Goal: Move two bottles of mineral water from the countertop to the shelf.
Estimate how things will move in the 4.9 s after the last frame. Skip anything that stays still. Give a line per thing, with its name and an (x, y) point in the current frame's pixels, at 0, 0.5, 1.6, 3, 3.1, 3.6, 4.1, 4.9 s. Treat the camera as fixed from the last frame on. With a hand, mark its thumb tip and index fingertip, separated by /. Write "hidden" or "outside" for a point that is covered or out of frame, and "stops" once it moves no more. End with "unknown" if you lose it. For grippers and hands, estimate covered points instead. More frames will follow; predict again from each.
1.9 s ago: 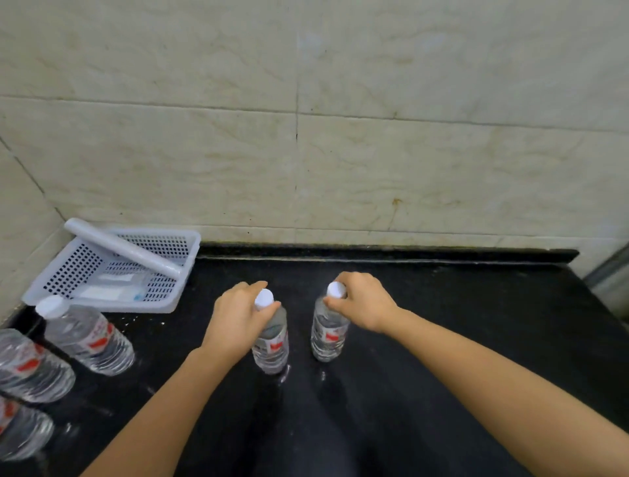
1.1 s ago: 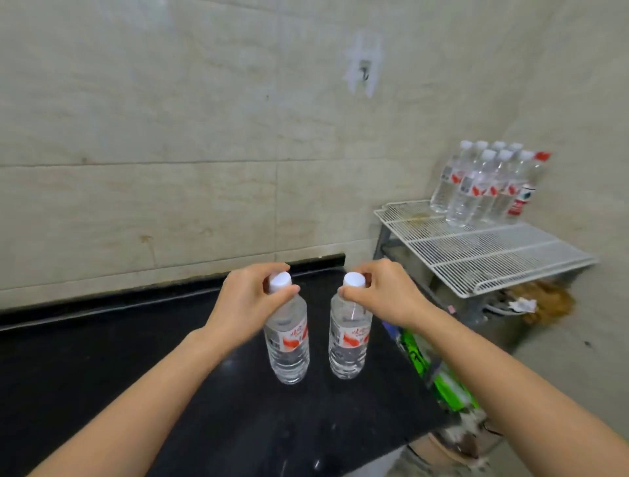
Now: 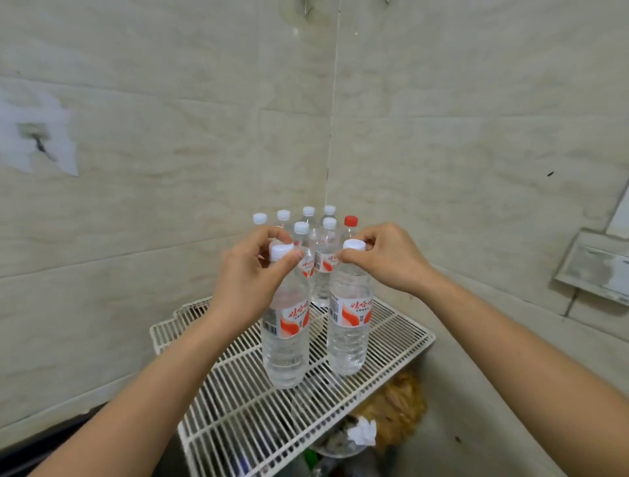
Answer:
clear water bottle with white cap: (286, 320) (347, 281) (348, 279) (351, 269) stops
clear water bottle with white cap: (350, 311) (378, 278) (373, 272) (376, 265) stops
left hand: (300, 251)/(293, 245) (358, 231)/(349, 219) (361, 233)/(355, 223) (276, 305)/(266, 285) (221, 338)/(213, 318) unknown
right hand: (339, 254)/(362, 260) (372, 238)/(383, 244) (365, 235)/(378, 241) (294, 275)/(290, 265) (248, 310)/(244, 298) unknown

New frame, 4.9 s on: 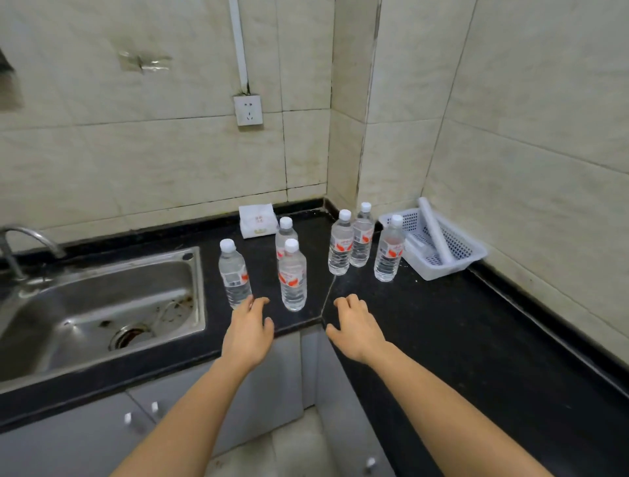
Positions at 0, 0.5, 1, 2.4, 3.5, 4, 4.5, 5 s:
clear water bottle with white cap: (292, 276) (288, 278) (297, 290) hidden hidden hidden hidden hidden
left hand: (266, 317)/(264, 298) (227, 245)/(225, 232) (236, 256)/(233, 253) unknown
right hand: (328, 322)/(336, 299) (281, 249)/(291, 234) (289, 280)/(300, 273) unknown

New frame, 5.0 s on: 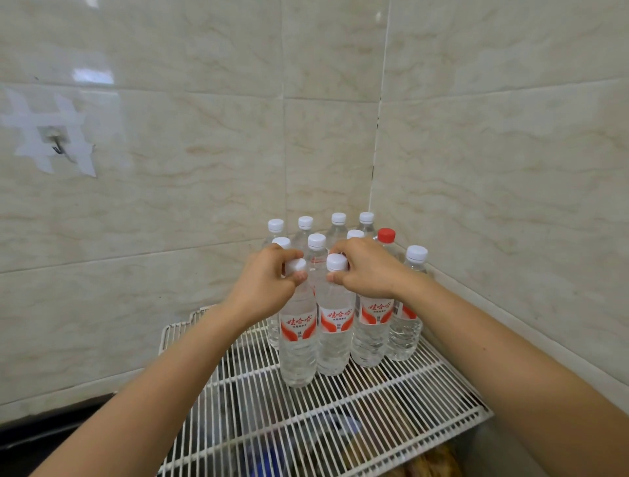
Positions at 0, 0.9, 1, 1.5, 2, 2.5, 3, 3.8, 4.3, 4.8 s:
clear water bottle with white cap: (335, 317) (337, 315) (335, 315) (324, 329) stops
left hand: (305, 268)/(305, 255) (312, 273)/(304, 244) (310, 273)/(299, 243) (134, 373)/(132, 339) unknown
right hand: (325, 274)/(337, 269) (327, 277)/(336, 273) (327, 273)/(325, 263) (188, 348)/(181, 328) outside unknown

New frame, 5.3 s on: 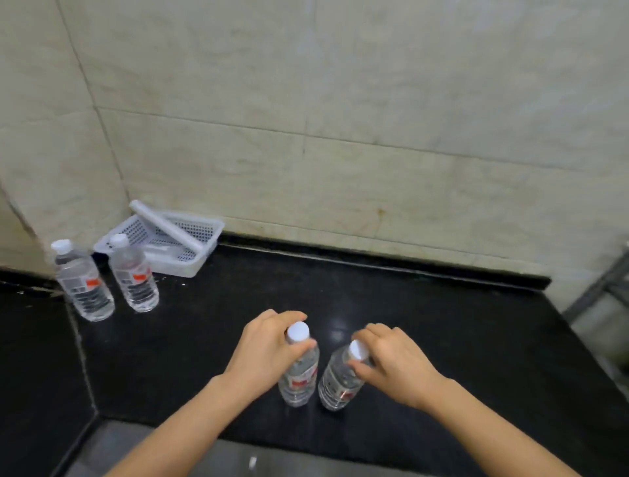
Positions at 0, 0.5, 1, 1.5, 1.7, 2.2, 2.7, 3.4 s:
clear water bottle with white cap: (299, 368) (601, 372) outside outside outside outside outside outside
clear water bottle with white cap: (343, 377) outside outside outside outside outside outside outside
left hand: (314, 337)/(308, 308) outside outside outside outside outside outside outside
right hand: (348, 356)/(349, 335) outside outside outside outside outside outside outside

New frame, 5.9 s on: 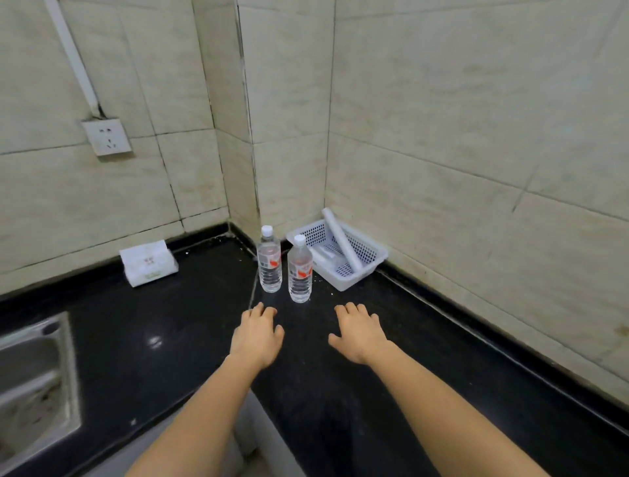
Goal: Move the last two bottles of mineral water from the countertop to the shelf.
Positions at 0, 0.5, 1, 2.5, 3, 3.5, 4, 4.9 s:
clear water bottle with white cap: (269, 261) (269, 261) (271, 262) outside hidden hidden hidden hidden
left hand: (279, 321)/(274, 305) (252, 242)/(252, 235) (270, 236)/(270, 227) unknown
right hand: (329, 334)/(338, 305) (291, 258)/(307, 237) (297, 260)/(300, 241) unknown

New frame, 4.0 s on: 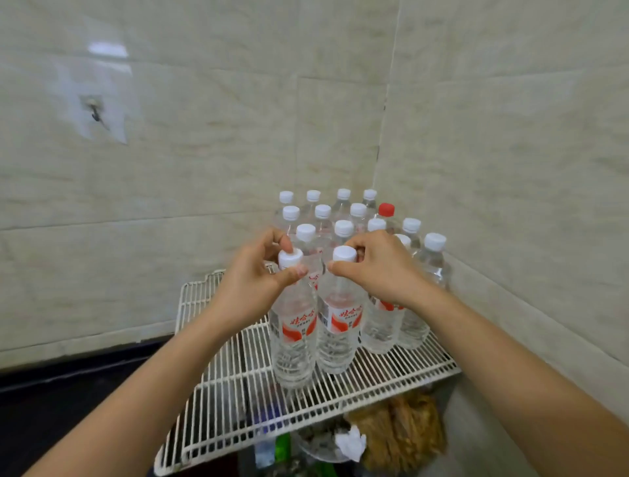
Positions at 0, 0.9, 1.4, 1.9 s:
clear water bottle with white cap: (294, 322) (314, 310) stops
clear water bottle with white cap: (340, 314) (353, 305) stops
left hand: (305, 265)/(290, 255) (326, 256)/(322, 252) (331, 262)/(328, 247) (328, 258)/(327, 244)
right hand: (331, 264)/(360, 272) (343, 257)/(372, 263) (351, 255)/(370, 263) (349, 252)/(365, 264)

